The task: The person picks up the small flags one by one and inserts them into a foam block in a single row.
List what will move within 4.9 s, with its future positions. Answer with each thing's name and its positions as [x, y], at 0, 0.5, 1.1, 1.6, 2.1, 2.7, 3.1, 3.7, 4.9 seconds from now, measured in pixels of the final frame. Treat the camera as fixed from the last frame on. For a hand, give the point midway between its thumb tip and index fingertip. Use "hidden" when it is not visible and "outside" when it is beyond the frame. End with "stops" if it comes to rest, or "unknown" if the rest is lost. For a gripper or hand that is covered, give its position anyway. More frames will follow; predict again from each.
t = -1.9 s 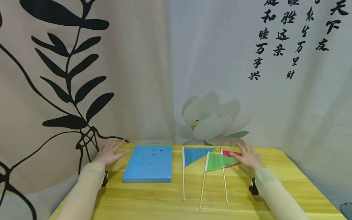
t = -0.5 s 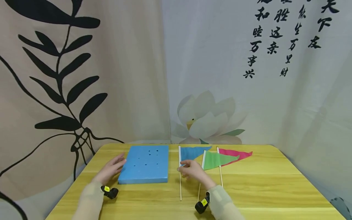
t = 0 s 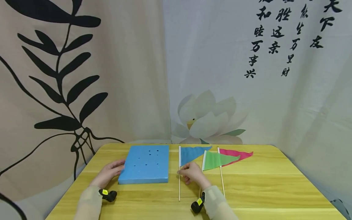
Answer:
blue pennant flag: [186, 155] [187, 154] [187, 154] [187, 154] [187, 153] [188, 152] [187, 152] [190, 139] [175, 119]
right hand: [176, 172] [176, 174] [176, 177] [179, 176] [181, 171] [181, 165] [179, 165] [182, 154] [161, 136]

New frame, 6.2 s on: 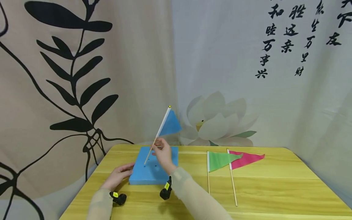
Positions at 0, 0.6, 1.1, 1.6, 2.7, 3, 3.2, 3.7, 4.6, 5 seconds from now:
blue pennant flag: [167, 127] [163, 127] [160, 130] [165, 141] stops
right hand: [149, 143] [146, 145] [144, 148] [150, 149] [207, 175] [206, 180] [206, 181] [207, 181] [212, 179] [211, 176]

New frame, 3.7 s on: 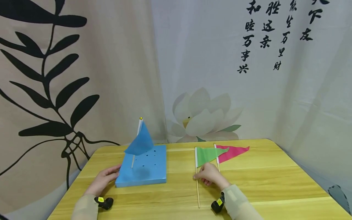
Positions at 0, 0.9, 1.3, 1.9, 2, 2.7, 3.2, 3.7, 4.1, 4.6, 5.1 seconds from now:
green pennant flag: [204, 156] [203, 154] [204, 153] [204, 153] [203, 153] [202, 145] [205, 132] [214, 125] [207, 117] [186, 121] [173, 121]
right hand: [194, 178] [199, 175] [199, 172] [197, 169] [197, 169] [197, 161] [199, 150] [199, 142] [187, 136] [164, 141] [152, 140]

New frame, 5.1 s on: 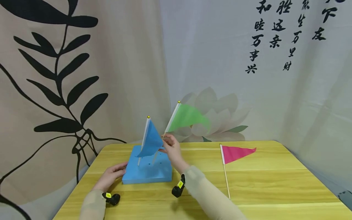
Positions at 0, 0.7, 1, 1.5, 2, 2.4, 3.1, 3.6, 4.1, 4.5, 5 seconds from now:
green pennant flag: [179, 121] [171, 126] [169, 128] stops
right hand: [159, 139] [154, 143] [153, 145] [151, 146] [152, 152] [156, 151] [206, 149] [220, 163] [222, 172] [223, 175] [223, 176]

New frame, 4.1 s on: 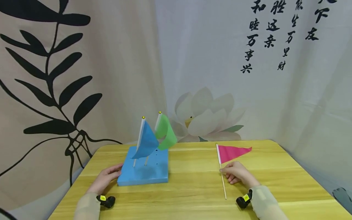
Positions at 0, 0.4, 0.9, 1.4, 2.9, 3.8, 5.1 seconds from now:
pink pennant flag: [227, 153] [228, 154] [229, 154] [223, 152] [224, 151] [226, 138] [232, 120]
right hand: [218, 172] [219, 174] [219, 175] [222, 175] [218, 166] [220, 154] [214, 147]

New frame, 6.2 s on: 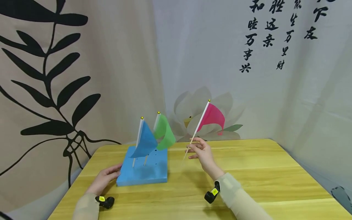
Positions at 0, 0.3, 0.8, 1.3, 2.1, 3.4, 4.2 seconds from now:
pink pennant flag: [206, 120] [198, 120] [179, 125] [167, 130] [175, 120] [173, 129] [170, 131]
right hand: [186, 142] [176, 144] [159, 152] [150, 162] [157, 142] [157, 147] [177, 147]

